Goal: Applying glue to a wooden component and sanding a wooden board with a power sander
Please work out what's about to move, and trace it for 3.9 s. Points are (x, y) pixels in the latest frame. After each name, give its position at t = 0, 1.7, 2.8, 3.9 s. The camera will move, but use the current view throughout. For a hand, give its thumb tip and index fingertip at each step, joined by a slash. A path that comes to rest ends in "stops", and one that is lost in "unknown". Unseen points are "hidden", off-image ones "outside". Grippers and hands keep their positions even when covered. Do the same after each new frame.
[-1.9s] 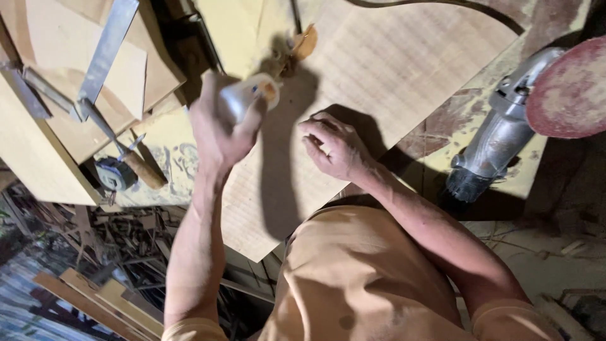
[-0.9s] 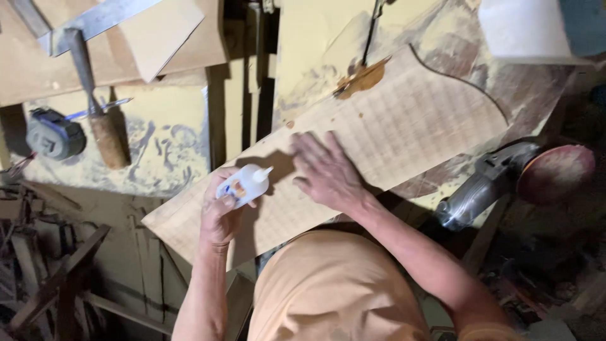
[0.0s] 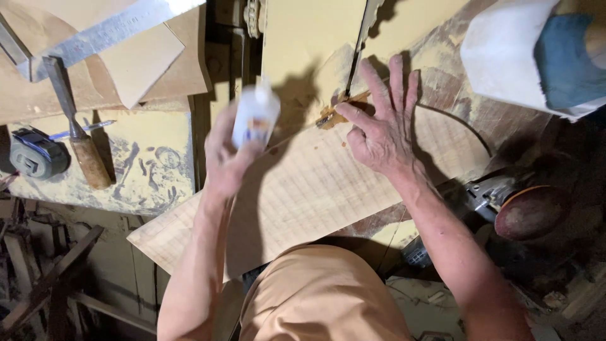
white plastic glue bottle: (256, 117) (298, 41) stops
left hand: (260, 139)/(249, 98) outside (331, 124)/(323, 119) (337, 129)/(320, 118)
right hand: (358, 124)/(334, 107) (337, 119)/(333, 112) (360, 110)/(345, 109) (355, 106)/(341, 107)

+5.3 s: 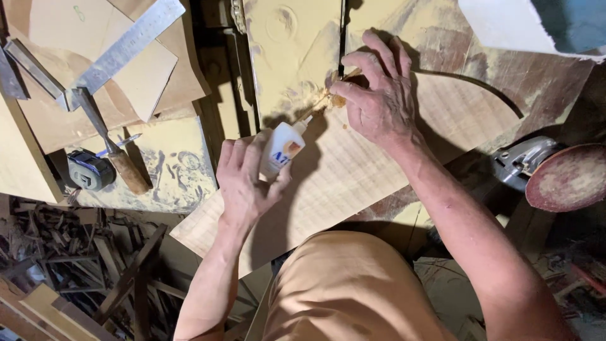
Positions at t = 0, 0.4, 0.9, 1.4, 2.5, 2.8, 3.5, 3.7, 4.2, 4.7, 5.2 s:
white plastic glue bottle: (283, 149) (297, 139) (295, 139) (301, 138) (289, 5) stops
long wooden board with curved end: (341, 166) (341, 166) (341, 166) (341, 166) (341, 166) (341, 166) (341, 166) (341, 166) (341, 166) (321, 167) (325, 169)
left hand: (286, 162)/(265, 134) (303, 151)/(284, 126) (304, 151)/(281, 125) (308, 150)/(286, 125) (295, 46)/(240, 1) (331, 155)/(314, 124) (331, 170)/(312, 137) (321, 178)/(307, 149) (320, 178)/(306, 150) (270, 199)/(244, 177) (193, 239)/(165, 234)
right hand: (354, 86)/(332, 88) (352, 85)/(334, 88) (348, 86)/(334, 90) (349, 85)/(335, 91) (350, 86)/(333, 95) (349, 85)/(333, 90) (349, 85)/(329, 92) (362, 90)/(334, 93) (374, 110)/(386, 68) (338, 181)/(341, 138) (314, 226)/(314, 190)

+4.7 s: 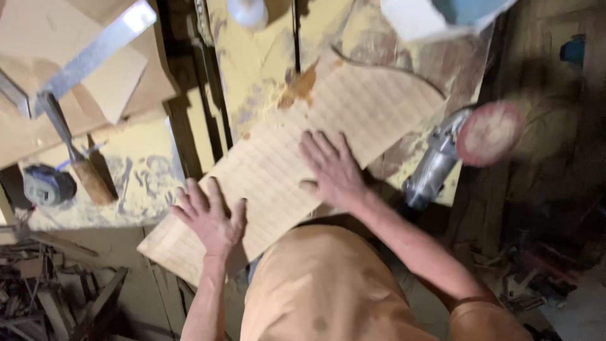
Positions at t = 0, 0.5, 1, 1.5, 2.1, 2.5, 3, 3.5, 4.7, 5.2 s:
white plastic glue bottle: (247, 10) (247, 10) (247, 10) (247, 10) (247, 10) (247, 10) (247, 10) (247, 10) (140, 167) (120, 223)
long wooden board with curved end: (289, 161) (293, 163) (289, 168) (321, 166) (338, 167) (336, 174) (347, 167) (352, 165) (340, 151) (340, 151)
power sander with round disc: (447, 152) (447, 152) (456, 142) (468, 163) (386, 180) (369, 203) (382, 197) (396, 181) (380, 180) (380, 180)
left hand: (242, 199)/(215, 178) (163, 251)/(131, 251) (170, 263)/(158, 255) (209, 257)/(190, 252) (228, 241)/(214, 225) (211, 240)/(189, 230) (227, 220)/(202, 207) (195, 192)/(198, 188) (169, 162)/(124, 152) (143, 218)/(104, 214)
right hand: (305, 169)/(304, 129) (287, 222)/(284, 185) (439, 135)/(474, 134) (446, 161)/(478, 155) (361, 179)/(379, 160) (382, 190)/(393, 181) (355, 189)/(379, 162) (371, 176)/(393, 158) unknown

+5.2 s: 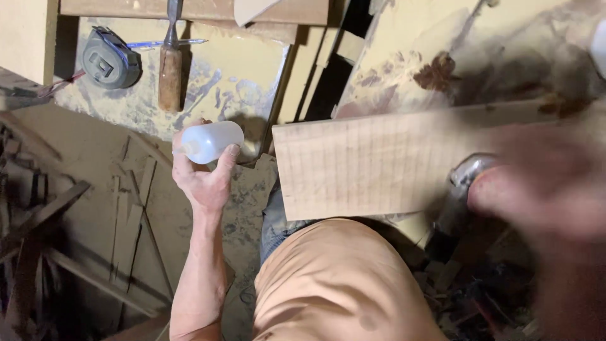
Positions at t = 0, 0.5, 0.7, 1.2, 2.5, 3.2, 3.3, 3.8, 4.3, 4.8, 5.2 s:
white plastic glue bottle: (211, 141) (185, 182) (190, 191) (196, 192) (277, 159) (282, 157) (278, 156) (256, 157) (281, 150) (315, 28) outside
left hand: (237, 146)/(201, 125) (207, 190)/(175, 169) (211, 195)/(179, 174) (220, 199)/(187, 176) (286, 173)/(271, 147) (292, 170)/(276, 143) (285, 167)/(270, 142) (266, 166)/(250, 144) (287, 164)/(277, 141) (330, 65)/(314, 7) outside
right hand: (434, 110)/(431, 105) (289, 171)/(316, 126) (319, 172)/(347, 131) (309, 159)/(340, 140) (324, 186)/(332, 172) (325, 185)/(332, 173) (324, 185)/(331, 172) (325, 185)/(332, 173) (338, 197)/(341, 201) (437, 211)/(473, 204) (434, 194)/(452, 193)

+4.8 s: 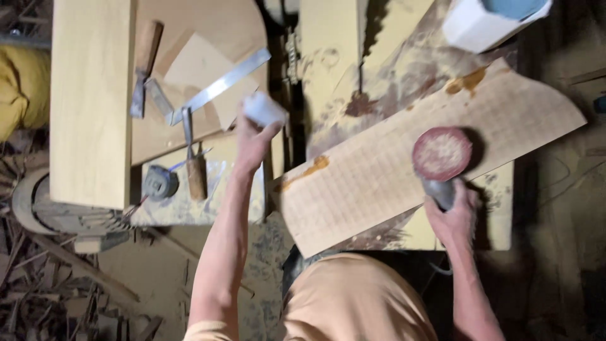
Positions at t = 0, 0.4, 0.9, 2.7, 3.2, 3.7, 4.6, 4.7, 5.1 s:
white plastic glue bottle: (264, 110) (323, 42) hidden hidden hidden hidden hidden hidden hidden
long wooden board with curved end: (421, 153) (421, 153) (427, 160) (381, 184) (381, 184) (369, 189) (371, 186) (373, 187) (376, 187)
power sander with round disc: (440, 175) (444, 186) (444, 184) (540, 282) (370, 258) (368, 249) (566, 188) (553, 193) (466, 213)
left hand: (280, 125)/(259, 101) (329, 51)/(312, 27) (304, 219)/(286, 212) (461, 289)/(451, 253) (320, 255)/(321, 253) (261, 234)/(253, 225) (261, 231)/(253, 233) (262, 231)/(255, 235) (264, 232)/(258, 228)
right hand: (427, 200)/(455, 182) (417, 187)/(439, 182) (418, 192)/(438, 180) (558, 273)/(552, 266) (367, 287)/(387, 265) (365, 274)/(381, 256) (541, 200)/(548, 197) (528, 204)/(538, 202) (450, 233)/(459, 230)

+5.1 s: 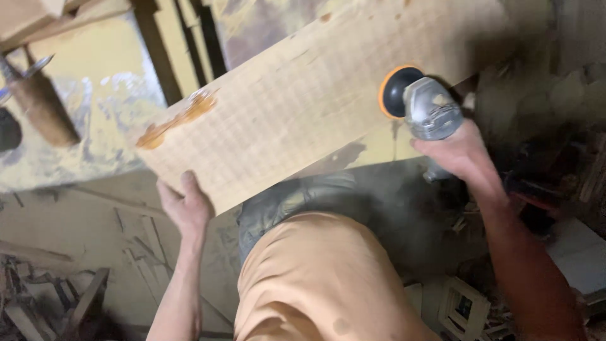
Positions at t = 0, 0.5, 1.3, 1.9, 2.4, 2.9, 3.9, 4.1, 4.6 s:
power sander with round disc: (433, 116) (316, 179) (395, 140) (498, 80) (480, 90) (320, 174) (255, 204) (316, 175) (473, 109)
left hand: (186, 175)/(177, 170) (175, 179)/(175, 164) (192, 173)/(174, 166) (191, 176)/(181, 177) (191, 177)/(177, 173) (168, 178)/(184, 189) (167, 168)/(180, 175) (166, 168)/(180, 175) (159, 173)/(169, 187)
right hand: (412, 141)/(421, 136) (299, 207)/(323, 183) (365, 158)/(390, 144) (474, 96)/(483, 85) (453, 110)/(466, 99) (304, 203)/(331, 179) (254, 233)/(274, 202) (303, 205)/(328, 179) (451, 123)/(459, 107)

